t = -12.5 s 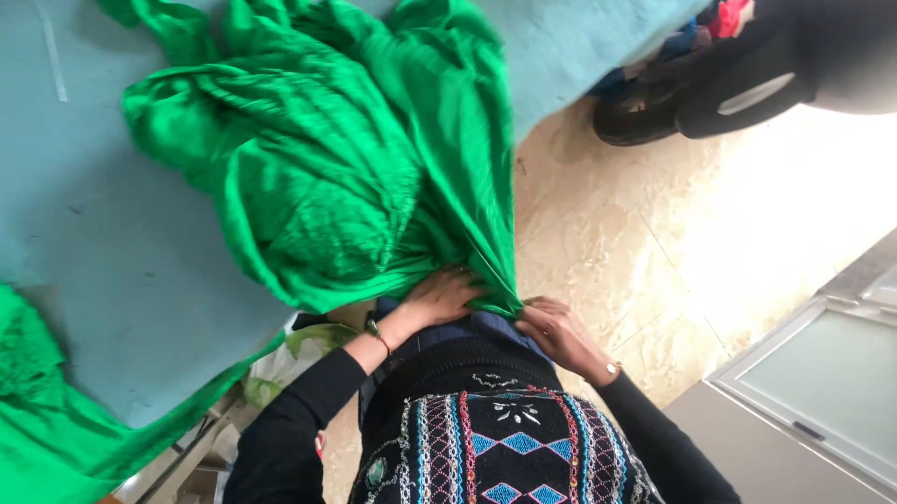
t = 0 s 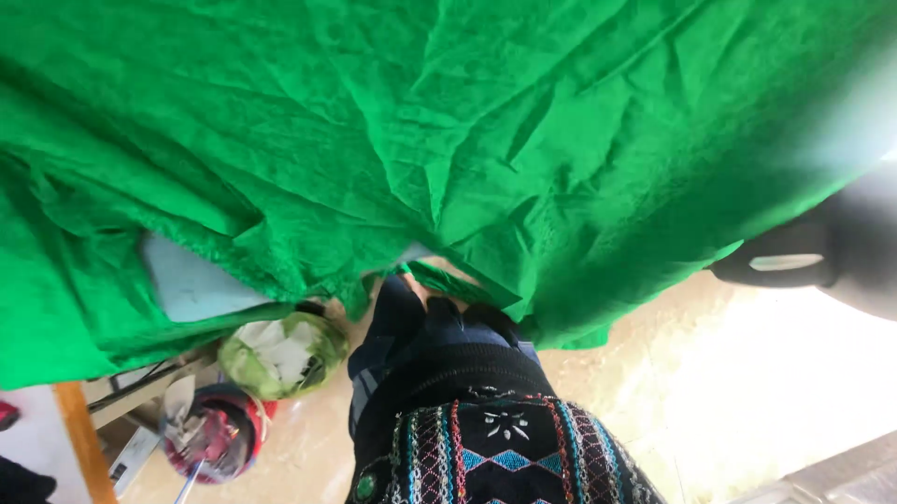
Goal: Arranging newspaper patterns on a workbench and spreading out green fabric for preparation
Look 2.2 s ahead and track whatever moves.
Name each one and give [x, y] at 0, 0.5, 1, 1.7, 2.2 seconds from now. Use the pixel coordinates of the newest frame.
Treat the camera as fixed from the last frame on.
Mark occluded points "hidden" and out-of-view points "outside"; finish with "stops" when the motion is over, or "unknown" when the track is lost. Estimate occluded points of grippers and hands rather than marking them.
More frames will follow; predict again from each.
large green fabric: hidden hidden [405, 128] [455, 150] [469, 82]

